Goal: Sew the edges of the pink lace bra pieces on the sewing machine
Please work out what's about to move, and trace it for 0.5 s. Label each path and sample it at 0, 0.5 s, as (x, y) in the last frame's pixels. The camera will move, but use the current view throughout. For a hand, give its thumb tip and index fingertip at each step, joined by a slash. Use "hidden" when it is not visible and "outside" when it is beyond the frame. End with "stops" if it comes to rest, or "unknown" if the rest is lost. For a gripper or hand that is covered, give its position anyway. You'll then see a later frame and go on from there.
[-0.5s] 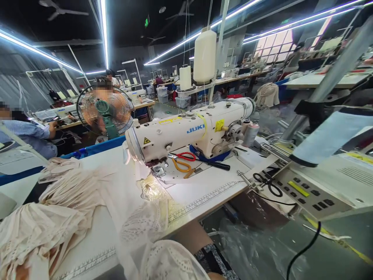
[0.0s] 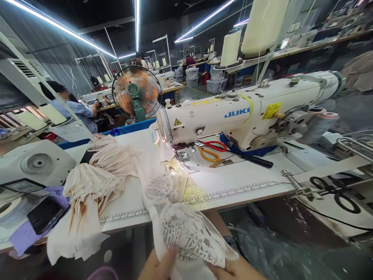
pink lace bra piece: (172, 214) (161, 213)
right hand: (203, 263)/(193, 259) (200, 255)/(197, 251)

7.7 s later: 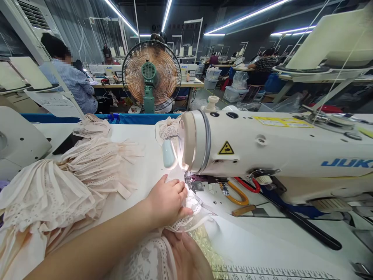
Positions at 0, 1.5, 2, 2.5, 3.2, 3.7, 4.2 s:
pink lace bra piece: (170, 231) (162, 230) (160, 222) (160, 216) (161, 209) (158, 208) (168, 206)
left hand: (193, 213)/(189, 191) (185, 227)/(183, 222) (178, 201)/(179, 205) (181, 193)/(178, 197) (175, 186)/(173, 190) (179, 190)/(174, 191) (173, 197)/(175, 196)
right hand: (183, 229)/(167, 225) (195, 212)/(199, 222) (195, 206)/(188, 206) (194, 203)/(187, 195) (198, 206)/(191, 197) (179, 249)/(173, 218) (187, 221)/(182, 210)

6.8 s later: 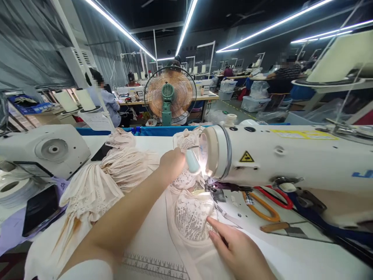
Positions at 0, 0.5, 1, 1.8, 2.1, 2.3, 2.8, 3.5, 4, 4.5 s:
pink lace bra piece: (188, 202) (187, 202) (187, 202) (189, 203) (189, 201) (191, 198) (193, 195) (192, 186) stops
left hand: (182, 168)/(183, 167) (211, 226)/(204, 212) (217, 233)/(206, 208) (217, 230)/(206, 199) (212, 220)/(206, 194) (208, 228)/(202, 200) (197, 220)/(195, 189) (197, 201)/(203, 197) (216, 232)/(210, 201) (215, 222)/(205, 192)
right hand: (212, 228)/(205, 219) (214, 231)/(210, 237) (217, 229)/(212, 220) (217, 221)/(211, 212) (217, 217)/(211, 206) (225, 226)/(215, 216) (229, 229)/(212, 211) (225, 232)/(208, 195) (227, 234)/(210, 197) (257, 260)/(227, 234)

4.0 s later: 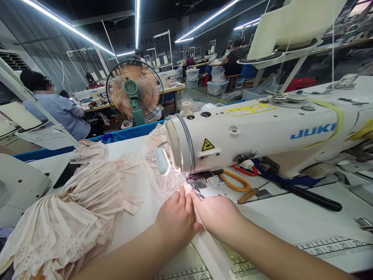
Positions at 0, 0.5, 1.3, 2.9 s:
pink lace bra piece: (173, 185) (172, 183) (168, 174) (154, 151)
left hand: (203, 224)/(193, 195) (201, 214)/(187, 187) (204, 238)/(199, 229) (181, 195)/(186, 185)
right hand: (212, 222)/(193, 190) (240, 237)/(213, 222) (244, 243)/(219, 239) (219, 223)/(193, 193)

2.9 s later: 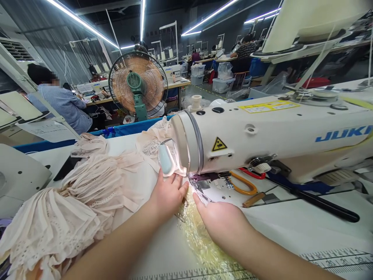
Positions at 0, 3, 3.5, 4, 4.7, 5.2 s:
right hand: (221, 226)/(195, 193) outside unknown

